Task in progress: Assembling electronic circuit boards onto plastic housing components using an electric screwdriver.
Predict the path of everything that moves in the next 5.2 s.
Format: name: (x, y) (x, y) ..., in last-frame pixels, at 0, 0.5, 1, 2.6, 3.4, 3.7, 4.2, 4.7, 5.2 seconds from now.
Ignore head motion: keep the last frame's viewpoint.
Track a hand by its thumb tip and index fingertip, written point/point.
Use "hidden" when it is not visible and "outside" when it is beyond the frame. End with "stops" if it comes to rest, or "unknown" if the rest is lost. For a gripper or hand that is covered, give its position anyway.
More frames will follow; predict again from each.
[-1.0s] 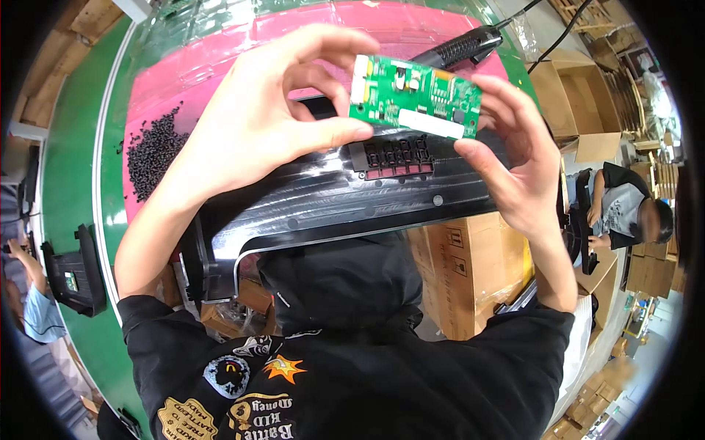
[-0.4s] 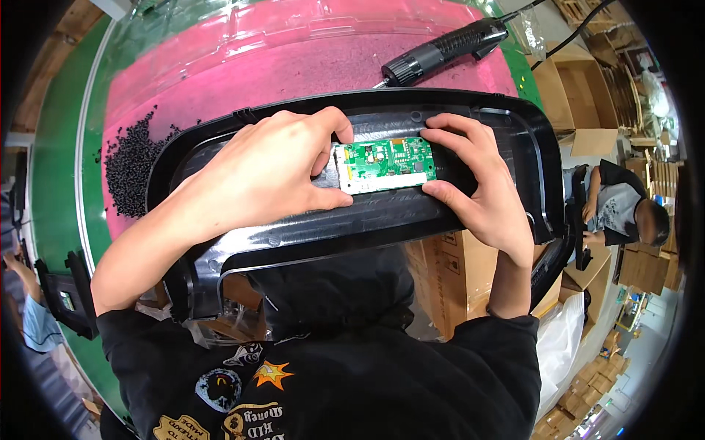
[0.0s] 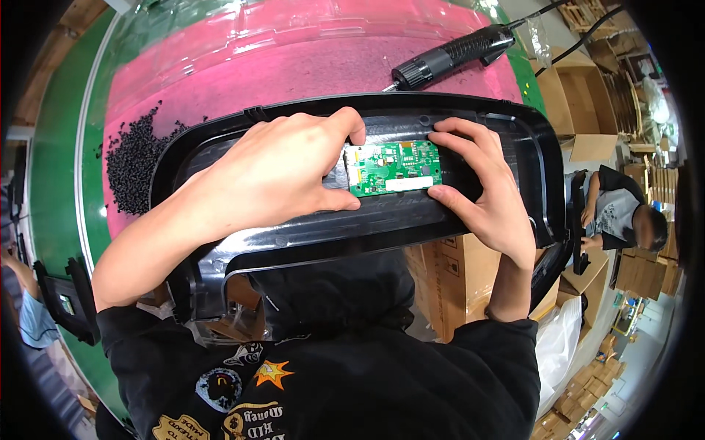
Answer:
black electric screwdriver: (453, 56) (451, 56) (500, 20) (577, 157) (561, 161) (566, 144) (559, 128) (553, 108) (549, 164)
bunch of small black screws: hidden hidden (164, 137) (403, 100) (403, 115) (438, 145) (432, 139) (425, 146) (389, 165)
left hand: (343, 198)/(351, 138) (189, 108)/(197, 68) (160, 149)/(160, 136) (366, 120)/(370, 108) (363, 130)/(366, 114) (354, 160)/(346, 147) (347, 202)/(343, 175) (339, 198)/(329, 178) (361, 180)/(349, 160)
right hand: (436, 192)/(438, 138) (467, 48)/(472, 26) outside unknown

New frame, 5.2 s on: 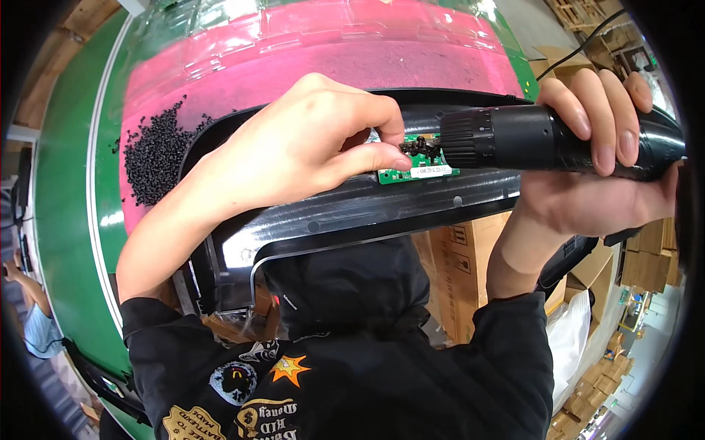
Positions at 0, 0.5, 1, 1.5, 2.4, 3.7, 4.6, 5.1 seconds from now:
black electric screwdriver: (556, 139) (550, 113) (526, 95) (518, 93) (488, 75) (525, 158) (492, 156) (487, 155)
bunch of small black screws: (421, 148) (415, 131) (388, 109) (392, 141) hidden (391, 174) hidden hidden
left hand: (392, 166)/(381, 148) (394, 154)/(385, 121) (367, 123)/(374, 100) (369, 103)/(367, 91) (357, 136)/(354, 125) (377, 165)/(373, 157) (375, 137)/(369, 127) (374, 151)/(366, 141)

